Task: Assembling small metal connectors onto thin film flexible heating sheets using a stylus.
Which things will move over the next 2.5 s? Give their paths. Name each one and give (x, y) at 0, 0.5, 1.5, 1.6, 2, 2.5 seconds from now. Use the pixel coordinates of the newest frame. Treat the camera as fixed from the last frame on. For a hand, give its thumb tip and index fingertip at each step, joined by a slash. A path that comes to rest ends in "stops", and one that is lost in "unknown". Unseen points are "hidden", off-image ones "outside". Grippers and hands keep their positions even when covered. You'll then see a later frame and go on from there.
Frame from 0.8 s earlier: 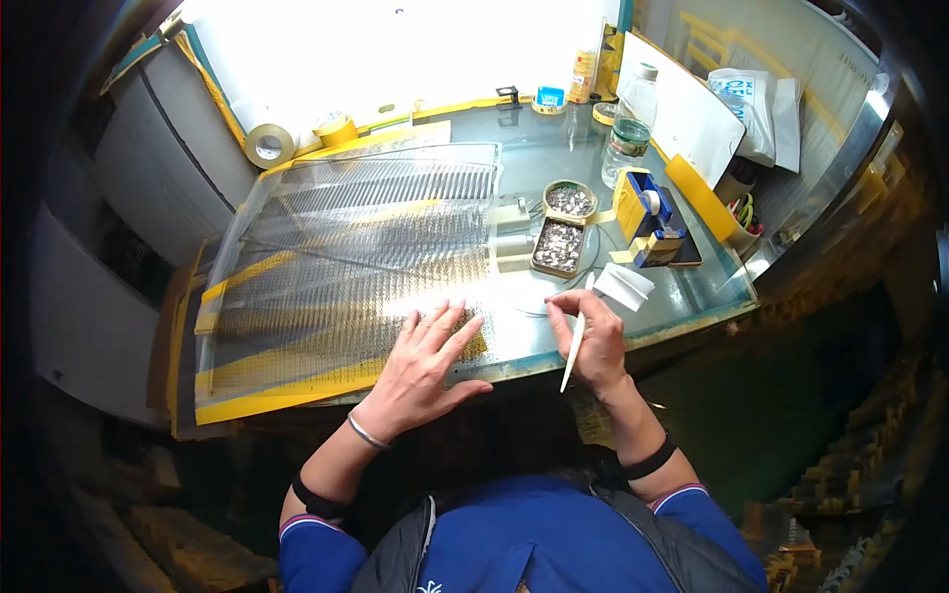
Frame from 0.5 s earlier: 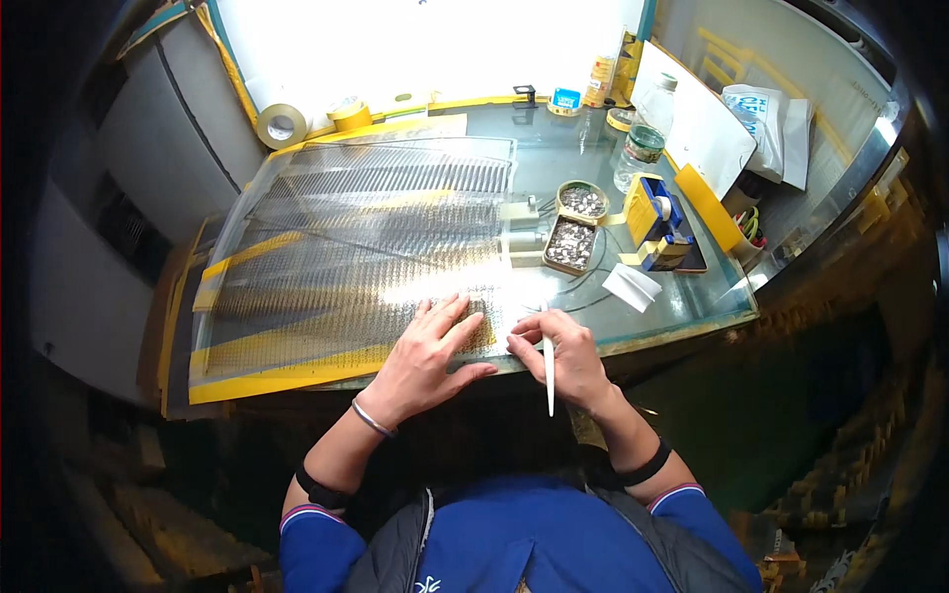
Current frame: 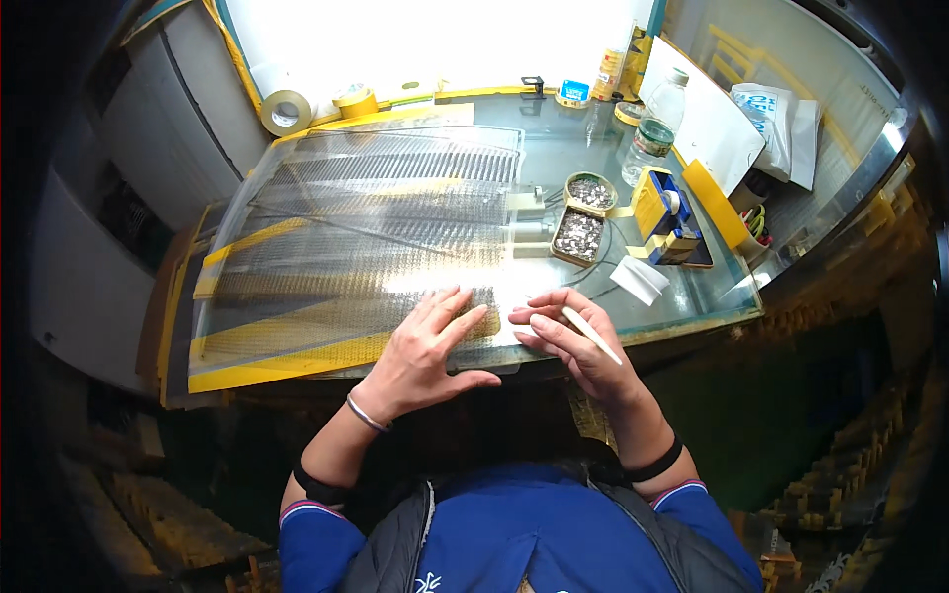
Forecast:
white stylus: (590, 335) (597, 324) (589, 308) (564, 321) (593, 353) (585, 393)
transparent patterned heating film sheet: (356, 282) (350, 279) (410, 228) (435, 228) (425, 232) (424, 242)
left hand: (490, 376)/(483, 309) (460, 338)/(474, 310) (383, 376)/(384, 365) (370, 374)/(372, 350) (485, 393)/(483, 346) (486, 387)/(491, 355)
right hand: (538, 321)/(530, 304) (547, 303)/(538, 290) (562, 282)/(572, 246) (538, 308)/(550, 265) (552, 320)/(561, 280) (534, 372)/(527, 358)

